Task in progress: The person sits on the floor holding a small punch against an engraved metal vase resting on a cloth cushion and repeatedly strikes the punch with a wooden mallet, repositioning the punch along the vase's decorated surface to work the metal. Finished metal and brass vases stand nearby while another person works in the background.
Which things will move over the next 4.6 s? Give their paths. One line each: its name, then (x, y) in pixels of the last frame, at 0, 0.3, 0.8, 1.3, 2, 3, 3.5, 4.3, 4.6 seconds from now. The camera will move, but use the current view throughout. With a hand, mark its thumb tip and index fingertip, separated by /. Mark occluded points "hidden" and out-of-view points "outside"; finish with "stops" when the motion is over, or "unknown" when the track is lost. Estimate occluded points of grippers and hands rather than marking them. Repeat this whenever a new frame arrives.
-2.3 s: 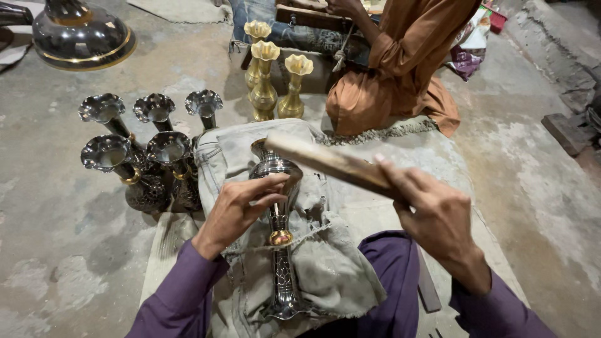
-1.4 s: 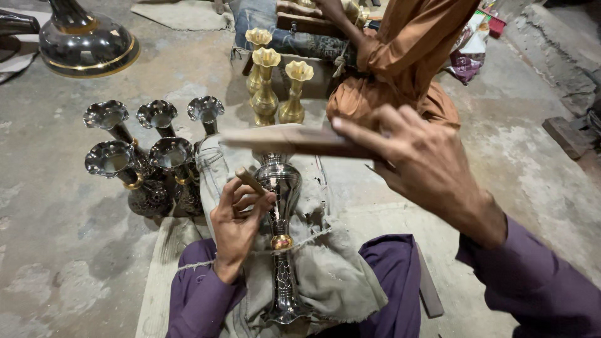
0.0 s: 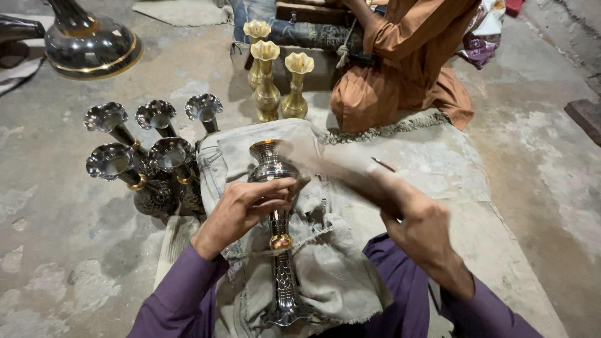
flat wooden mallet stick: (349, 178) (352, 198) (368, 181) (357, 170) (338, 166) (327, 133) (362, 145) (343, 199) (398, 207)
small engraving punch: (294, 188) (293, 191) (302, 192) (283, 184) (256, 185) (277, 181) (290, 189) (298, 197) (299, 204)
left hand: (286, 205)/(298, 178) (282, 206)/(295, 180) (287, 207)/(300, 185) (277, 202)/(285, 175) (266, 199)/(253, 174) (276, 201)/(275, 171) (279, 208)/(287, 180) (286, 211)/(298, 186) (276, 212)/(299, 192)
right hand: (382, 207)/(384, 169) (379, 225)/(379, 192) (375, 217)/(383, 184) (374, 199)/(379, 167) (364, 168)/(336, 147) (362, 173)/(347, 139) (361, 203)/(361, 170) (355, 236)/(361, 202) (363, 229)/(373, 210)

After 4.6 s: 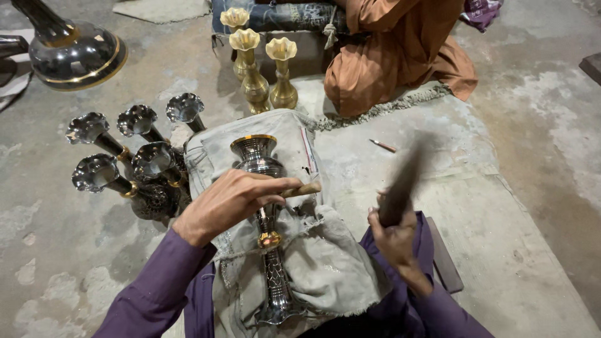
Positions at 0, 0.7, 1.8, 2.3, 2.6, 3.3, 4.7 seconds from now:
flat wooden mallet stick: (404, 183) (375, 183) (317, 127) (323, 147) (275, 141) (303, 159) (339, 163)
small engraving punch: (298, 191) (305, 190) (261, 169) (243, 185) (241, 191) (249, 185) (291, 171)
left hand: (275, 201)/(296, 178) (281, 193)/(306, 176) (264, 187)/(258, 159) (255, 188)/(237, 172) (259, 196)/(232, 182) (262, 192)/(248, 170) (281, 193)/(286, 164)
right hand: (369, 209)/(378, 188) (363, 220)/(371, 192) (353, 154)/(335, 118) (369, 150)/(333, 123) (344, 149)/(322, 116) (343, 149)/(316, 130) (370, 190)/(365, 155)

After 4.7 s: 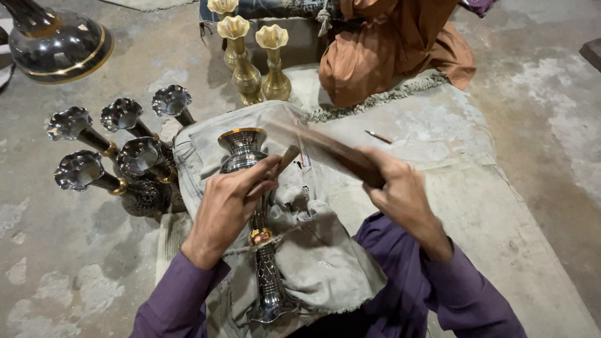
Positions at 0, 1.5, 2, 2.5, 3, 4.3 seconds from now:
flat wooden mallet stick: (333, 153) (359, 133) (350, 152) (369, 152) (322, 109) (197, 179)
small engraving punch: (283, 162) (265, 149) (301, 173) (299, 171) (275, 161) hidden
left hand: (273, 185)/(278, 155) (266, 172)/(269, 137) (282, 180)/(303, 162) (278, 177)/(299, 160) (271, 176)/(272, 147) (254, 189)/(231, 176)
right hand: (365, 180)/(359, 144) (355, 196)/(363, 160) (358, 203)/(367, 175) (363, 201)/(373, 177) (376, 161)/(374, 124) (316, 153)/(280, 127)

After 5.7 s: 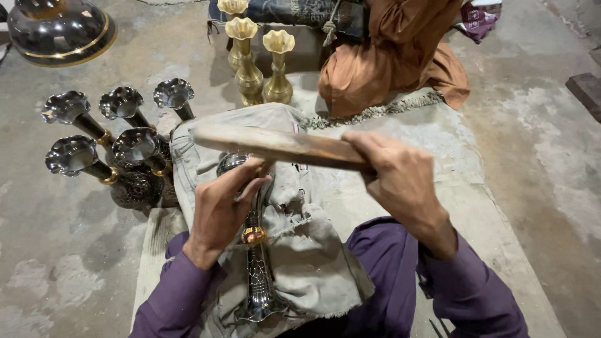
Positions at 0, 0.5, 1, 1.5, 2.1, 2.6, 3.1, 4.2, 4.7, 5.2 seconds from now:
flat wooden mallet stick: (296, 148) (339, 151) (349, 146) (338, 147) (383, 151) (362, 156) (327, 82) (265, 145) (223, 151) (251, 118)
small engraving punch: (264, 169) (269, 164) (274, 163) (272, 149) (293, 167) (285, 158) (254, 158) (233, 181) (237, 179) (243, 164)
left hand: (265, 179)/(264, 155) (266, 180)/(266, 154) (270, 182)/(271, 153) (266, 171)/(272, 140) (277, 178)/(297, 157) (272, 173)/(284, 147) (257, 173)/(249, 147) (254, 180)/(231, 175) (255, 177)/(233, 165) (256, 173)/(236, 153)
right hand: (357, 163)/(349, 135) (348, 168)/(346, 147) (344, 174)/(344, 156) (355, 189)/(357, 161) (363, 193)/(378, 166) (371, 178)/(379, 152) (368, 137)/(358, 97) (325, 128)/(278, 110) (309, 136)/(263, 109) (335, 132)/(303, 97)

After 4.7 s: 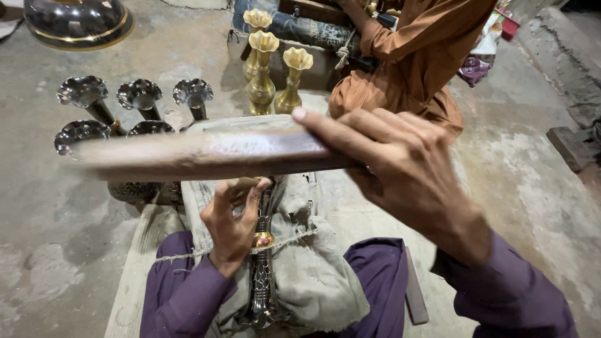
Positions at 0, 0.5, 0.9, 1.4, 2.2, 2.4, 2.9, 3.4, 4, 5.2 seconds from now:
flat wooden mallet stick: (249, 154) (275, 127) (308, 124) (307, 147) (326, 159) (322, 157) (345, 167) (341, 163) (358, 169) (337, 96)
small engraving punch: (243, 184) (252, 170) (257, 171) (263, 170) (275, 172) (279, 170) (288, 171) (282, 152) (301, 165) (278, 152)
left hand: (260, 184)/(243, 170) (263, 181)/(248, 159) (263, 183)/(257, 160) (265, 182)/(259, 160) (274, 186)/(275, 162) (275, 186)/(278, 159) (278, 188)/(287, 162) (272, 174)/(284, 140) (286, 181)/(307, 153) (276, 172)/(273, 143)
right hand: (330, 151)/(296, 120) (351, 150)/(329, 114) (372, 144)/(367, 106) (361, 152)/(351, 125) (362, 163)/(349, 134) (366, 172)/(363, 138) (368, 186)/(370, 164) (360, 203)/(364, 165) (384, 198)/(391, 165) (397, 141)/(378, 92)

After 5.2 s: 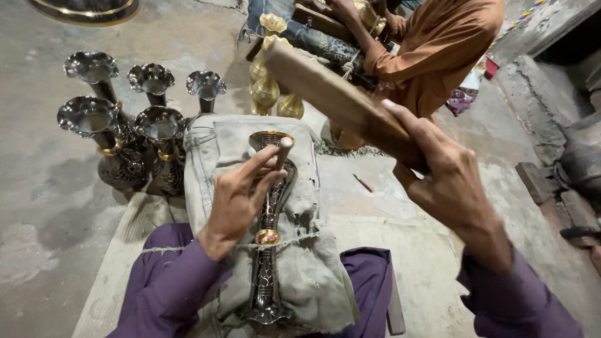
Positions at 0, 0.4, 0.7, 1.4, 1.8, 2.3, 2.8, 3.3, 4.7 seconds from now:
flat wooden mallet stick: (347, 108) (361, 150) (346, 156) (313, 146) (271, 168) (300, 155) (305, 146) (320, 141) (436, 178)
small engraving punch: (282, 154) (265, 170) (252, 181) (249, 176) (249, 176) (249, 176) (249, 177) (260, 165) (228, 138)
left hand: (277, 173)/(279, 145) (275, 179)/(265, 156) (271, 182)/(259, 165) (269, 180)/(250, 169) (261, 187)/(244, 170) (265, 180)/(252, 163) (267, 182)/(254, 165) (273, 179)/(263, 156) (242, 160)/(218, 117)
right hand: (398, 157)/(388, 110) (388, 150)/(367, 118) (368, 147)/(327, 126) (374, 149)/(343, 112) (355, 156)/(320, 124) (355, 145)/(320, 114) (374, 140)/(350, 112) (373, 146)/(353, 117) (378, 224)/(392, 201)

